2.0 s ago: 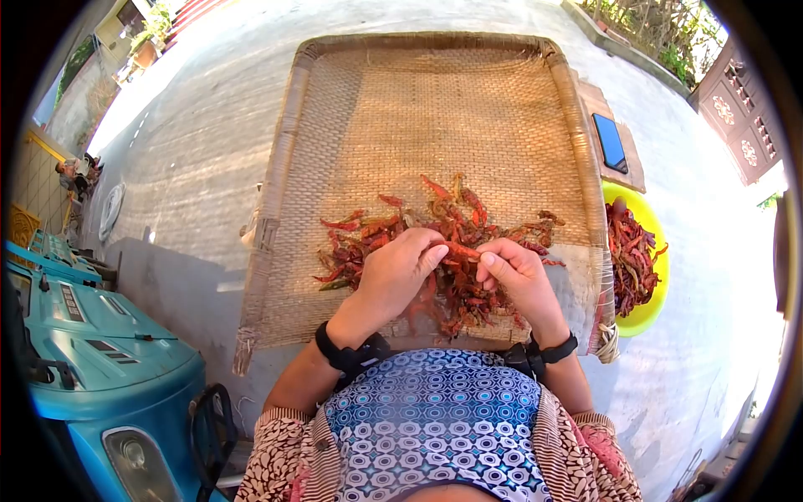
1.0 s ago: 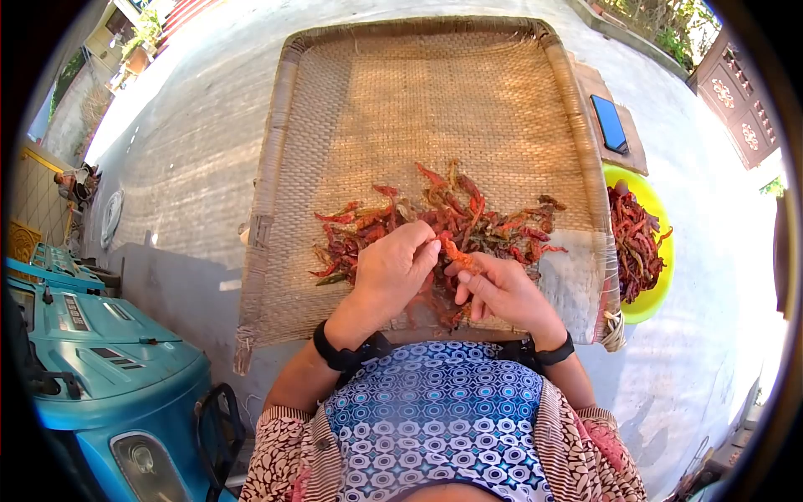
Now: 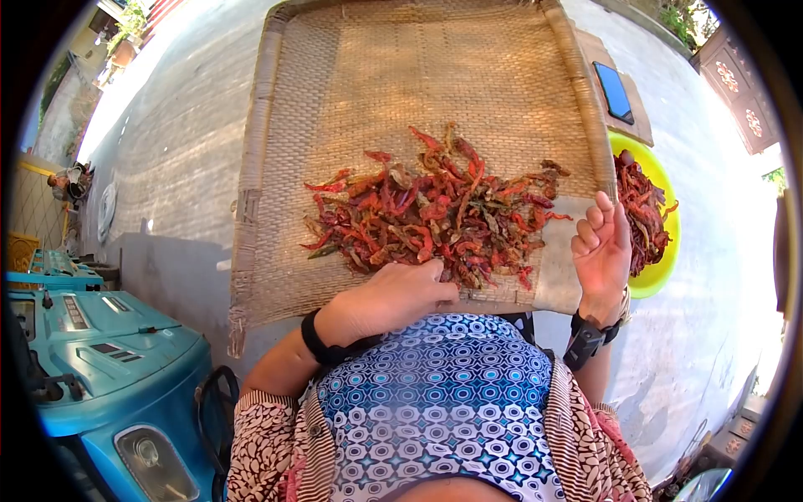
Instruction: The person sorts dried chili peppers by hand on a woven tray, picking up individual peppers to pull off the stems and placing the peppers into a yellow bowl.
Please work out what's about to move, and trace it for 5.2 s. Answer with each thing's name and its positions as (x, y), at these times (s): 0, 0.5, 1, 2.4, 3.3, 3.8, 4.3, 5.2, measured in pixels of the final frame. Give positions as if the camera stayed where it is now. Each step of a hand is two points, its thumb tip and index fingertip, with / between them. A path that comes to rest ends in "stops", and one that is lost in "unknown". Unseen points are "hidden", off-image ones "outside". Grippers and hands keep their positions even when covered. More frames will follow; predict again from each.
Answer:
yellow-orange dried chili pepper: hidden hidden hidden hidden hidden hidden (433, 181) (450, 197)
left hand: (440, 305)/(449, 303) (435, 272)/(447, 256) (448, 285)/(447, 278) (439, 209)/(441, 219) (414, 198)/(421, 192) (426, 211)/(432, 209) (427, 205)/(429, 203) (431, 210)/(439, 202)
right hand: (620, 210)/(600, 194) (526, 282)/(536, 270) (523, 266)/(529, 262) (475, 242)/(486, 224) (594, 160)/(571, 153) (429, 148)/(433, 129) (423, 169)/(426, 157) (465, 184)/(466, 171)

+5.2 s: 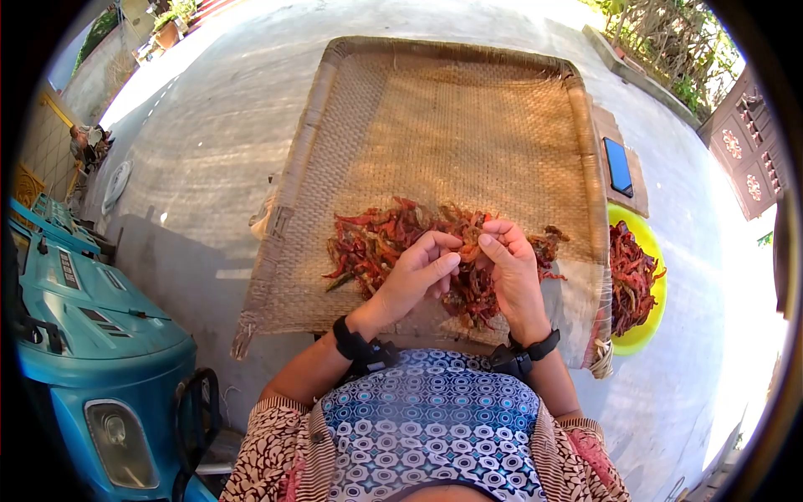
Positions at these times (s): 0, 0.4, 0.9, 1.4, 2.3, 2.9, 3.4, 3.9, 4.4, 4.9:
yellow-orange dried chili pepper: (469, 246) (464, 253) (465, 260) (467, 260) (519, 289) hidden hidden hidden hidden hidden
thin red chili pepper: (555, 276) (555, 276) (555, 276) (555, 276) (555, 276) (555, 276) (555, 276) (555, 276) (543, 269) (486, 278)
left hand: (453, 255)/(459, 250) (454, 255)/(456, 259) (453, 255)/(452, 263) (450, 252)/(450, 262) (468, 271)/(467, 272) (462, 262)/(468, 261) (443, 212)/(445, 210) (458, 242)/(452, 237) (468, 253)/(459, 235) (480, 263)/(480, 259)
right hand: (484, 237)/(485, 226) (475, 247)/(480, 229) (481, 254)/(488, 233) (484, 275)/(486, 256) (528, 259)/(514, 254) (611, 253)/(618, 241) (522, 268)/(517, 258) (611, 253)/(608, 243) (544, 275)/(548, 270) (494, 287)/(493, 279)

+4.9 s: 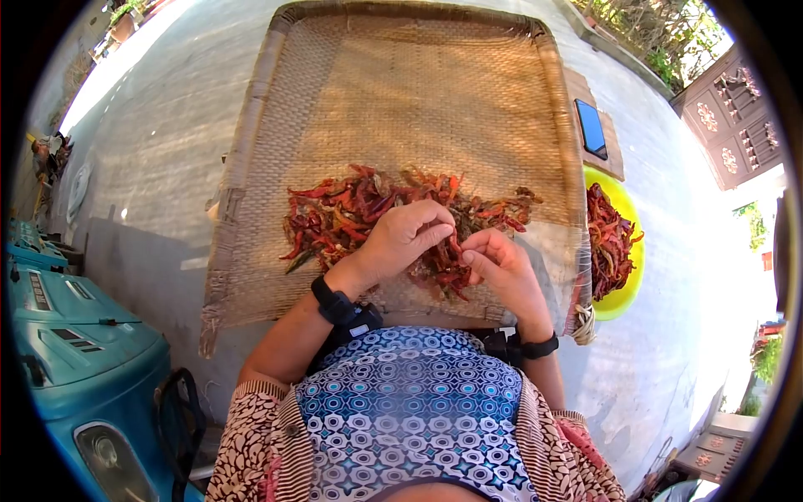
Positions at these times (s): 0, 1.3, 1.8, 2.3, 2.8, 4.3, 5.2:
shriveled brownish chili pepper: hidden (514, 200) (458, 221) hidden hidden hidden hidden
dark brown dried chili pepper: (528, 193) (528, 193) (528, 193) (522, 193) (491, 207) hidden hidden
left hand: (449, 231)/(448, 227) (427, 216)/(431, 202) (435, 224)/(436, 210) (421, 212)/(426, 206) (433, 223)/(435, 209) (405, 198)/(408, 189) (358, 182)/(353, 174)
right hand: (465, 256)/(464, 248) (522, 209)/(529, 201) (481, 228)/(471, 237) (521, 197)/(529, 176) (500, 212)/(511, 208) (593, 211)/(587, 205) (587, 219)/(575, 208)

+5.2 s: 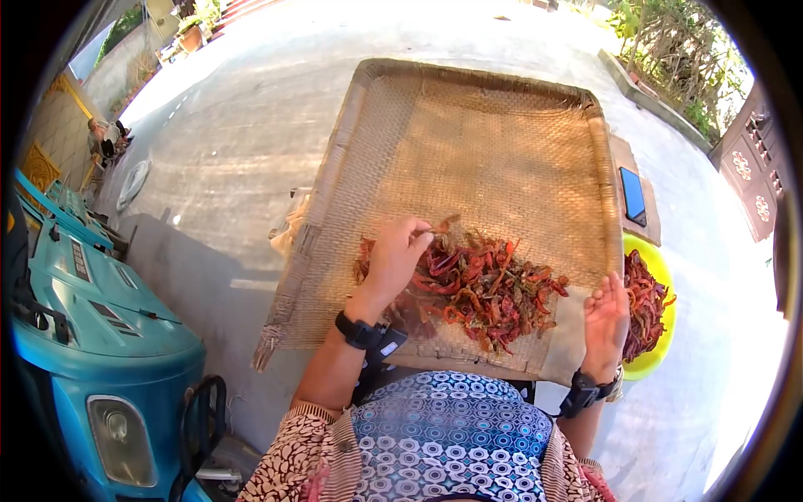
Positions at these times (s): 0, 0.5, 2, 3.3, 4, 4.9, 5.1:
tan-orange dried chili pepper: (440, 228) (488, 285) (486, 294) hidden hidden hidden hidden
left hand: (430, 239)/(426, 231) (471, 281)/(477, 275) (478, 302)/(474, 294) (410, 254)/(408, 248) (448, 271)/(449, 264) (418, 262)/(413, 252) (435, 258)/(430, 250)
right hand: (622, 284)/(613, 274) (508, 292)/(504, 287) (492, 298)/(493, 295) (551, 280)/(543, 274) (502, 288)/(497, 282) (598, 278)/(589, 269) (549, 278)/(541, 272)

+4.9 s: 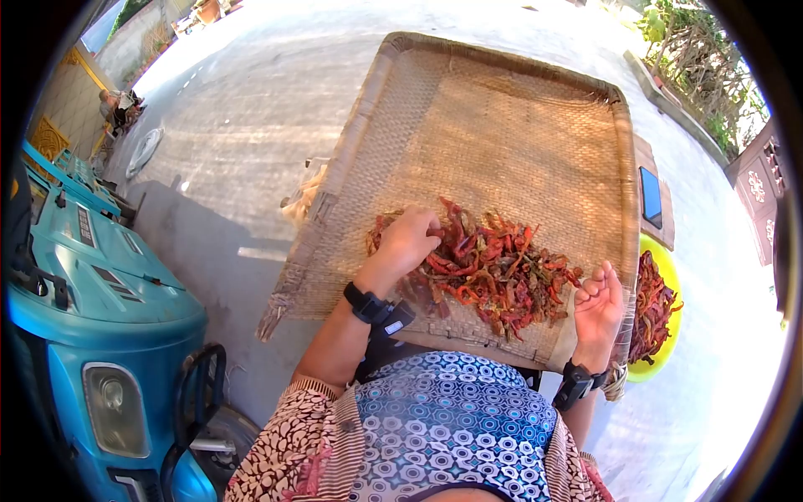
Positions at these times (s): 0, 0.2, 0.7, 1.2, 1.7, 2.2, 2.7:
dull red dried chili pepper: hidden hidden (504, 263) (513, 262) (512, 267) (649, 270) hidden
bright red-orange chili pepper: hidden hidden hidden (494, 248) (500, 251) (506, 265) (514, 285)
left hand: (435, 238)/(431, 228) (455, 235)/(450, 226) (496, 262)/(493, 254) (498, 255)/(497, 247) (498, 257)/(497, 251) (497, 258)/(497, 255) (506, 269)/(506, 271)
right hand: (614, 273)/(606, 262) (567, 266)/(560, 260) (511, 268)/(509, 263) (513, 269)/(515, 251) (525, 267)/(523, 263) (652, 286)/(646, 274) (523, 285)/(516, 280)

